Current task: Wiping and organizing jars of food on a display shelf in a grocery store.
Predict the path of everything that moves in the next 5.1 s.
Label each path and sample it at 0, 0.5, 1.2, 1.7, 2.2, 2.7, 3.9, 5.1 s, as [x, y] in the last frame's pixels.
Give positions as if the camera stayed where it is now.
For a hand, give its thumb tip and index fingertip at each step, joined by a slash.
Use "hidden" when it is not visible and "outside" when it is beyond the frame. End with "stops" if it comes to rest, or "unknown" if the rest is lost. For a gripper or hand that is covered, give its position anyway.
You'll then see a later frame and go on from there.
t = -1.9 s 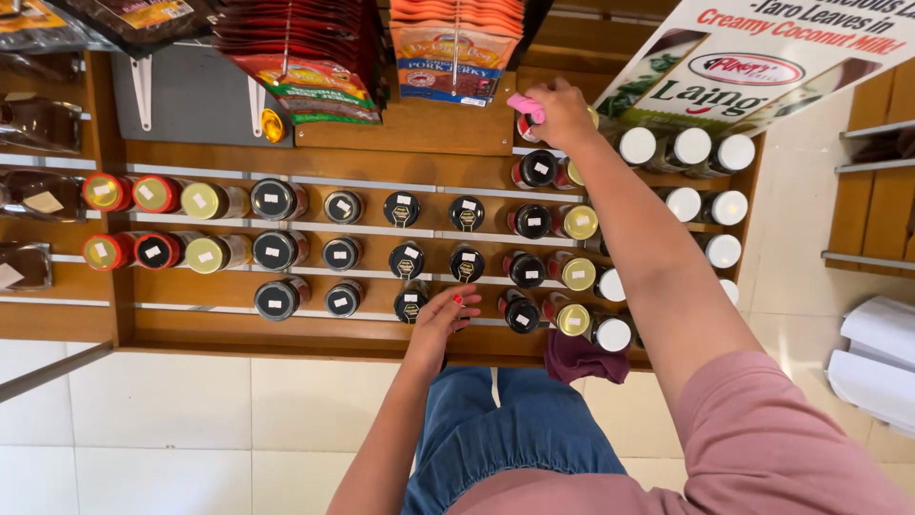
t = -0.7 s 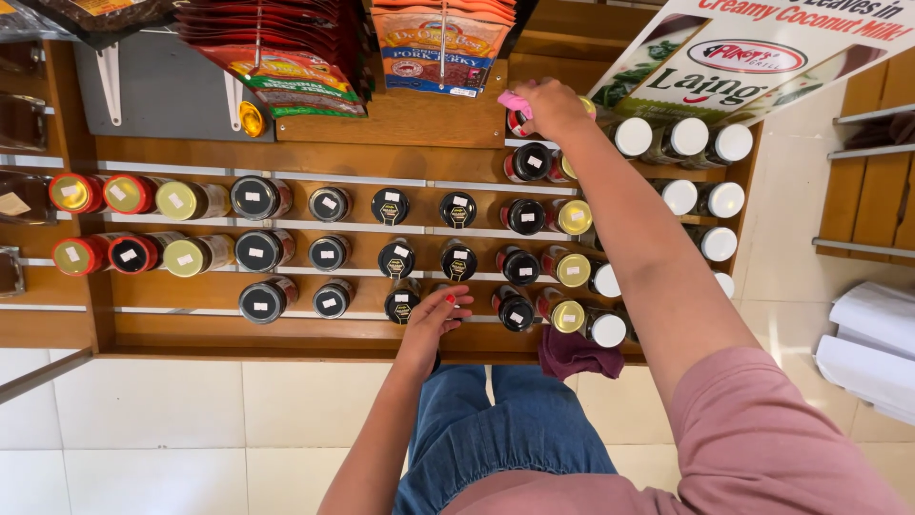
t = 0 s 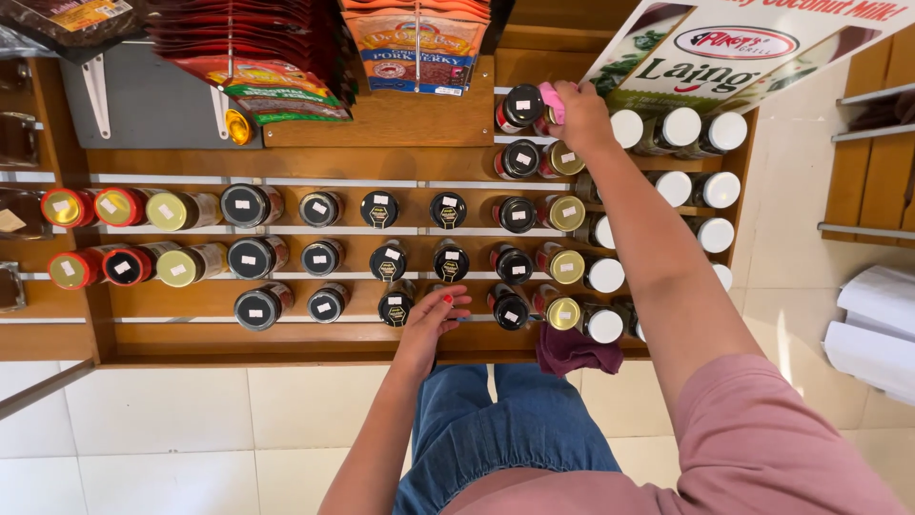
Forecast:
pink cloth: [552, 100] [609, 67] [625, 307] [833, 286] [659, 386] [675, 266] [531, 425] [514, 307]
gold-lidded garlic jar with red and white label: [550, 122] [634, 163] outside outside outside outside [603, 482] [516, 402]
left hand: [446, 299]/[462, 289] [488, 273]/[496, 255] [655, 361]/[661, 304] [559, 247]/[641, 248] [586, 274]/[641, 246] [648, 318]/[633, 258] [476, 309]/[553, 266] [482, 288]/[510, 282]
right hand: [552, 134]/[557, 87] [606, 117]/[618, 44] [643, 307]/[627, 269] outside/[907, 219] [641, 399]/[683, 376] [683, 255]/[657, 235] [543, 424]/[551, 413] [524, 349]/[510, 312]

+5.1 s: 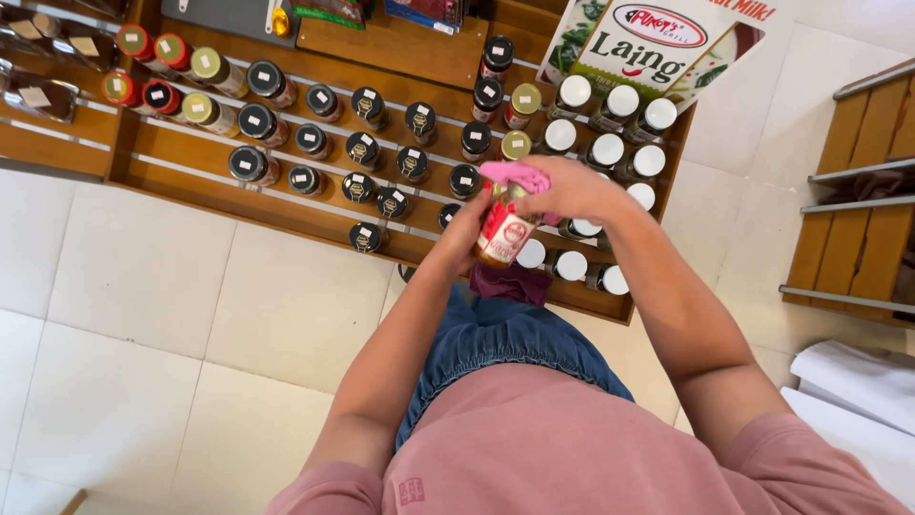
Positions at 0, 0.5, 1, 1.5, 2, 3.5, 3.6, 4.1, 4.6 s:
pink cloth: [515, 175] [568, 75] [557, 31] [536, 64] [535, 66] [532, 101] [532, 103] [576, 46] [529, 150]
gold-lidded garlic jar with red and white label: [505, 226] [542, 115] [546, 49] [531, 71] [529, 73] [542, 51] stops
gold-lidded garlic jar with red and white label: [523, 104] [523, 104] [523, 104] [523, 104] [523, 104] [530, 113] [529, 115] [547, 72] [523, 199]
left hand: [487, 190]/[510, 196] [471, 191]/[496, 191] [458, 211]/[476, 213] [448, 203]/[467, 206] [449, 204]/[467, 207] [446, 209]/[463, 211] [446, 210]/[462, 212] [476, 173]/[481, 167] [536, 210]/[546, 159]
right hand: [517, 209]/[510, 187] [554, 107]/[563, 77] [553, 66]/[562, 18] [539, 93]/[542, 52] [534, 96]/[540, 54] [529, 124]/[533, 85] [528, 128]/[533, 88] [564, 85]/[571, 32] [530, 191]/[516, 142]

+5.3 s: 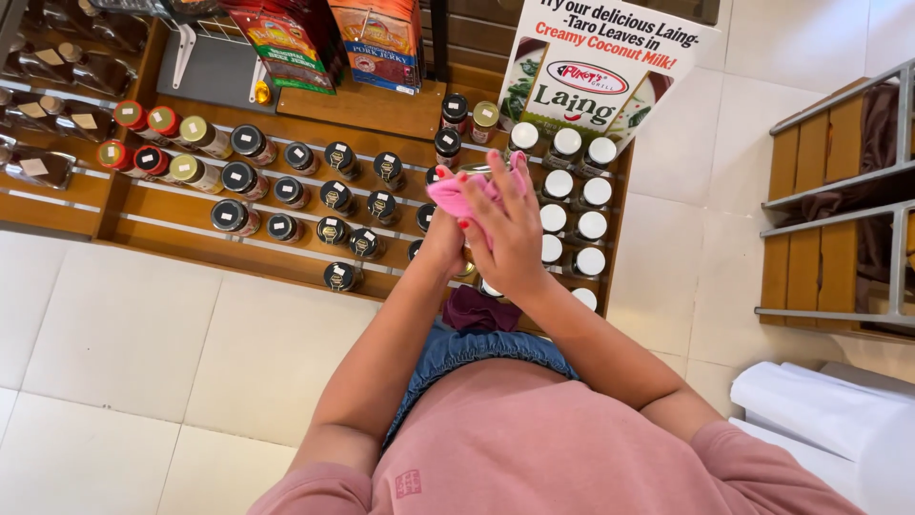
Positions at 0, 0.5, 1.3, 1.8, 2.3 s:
pink cloth: [469, 192] [533, 123] [530, 177] [513, 150] [490, 199]
gold-lidded garlic jar with red and white label: [469, 222] [471, 185] [475, 186] [501, 229] [486, 245]
left hand: [464, 178]/[491, 183] [415, 138]/[490, 157] [440, 154]/[486, 160] [456, 183]/[511, 186] [471, 191]/[502, 188]
right hand: [465, 215]/[464, 178] [549, 138]/[548, 105] [552, 193]/[532, 164] [553, 144]/[522, 133] [499, 242]/[479, 189]

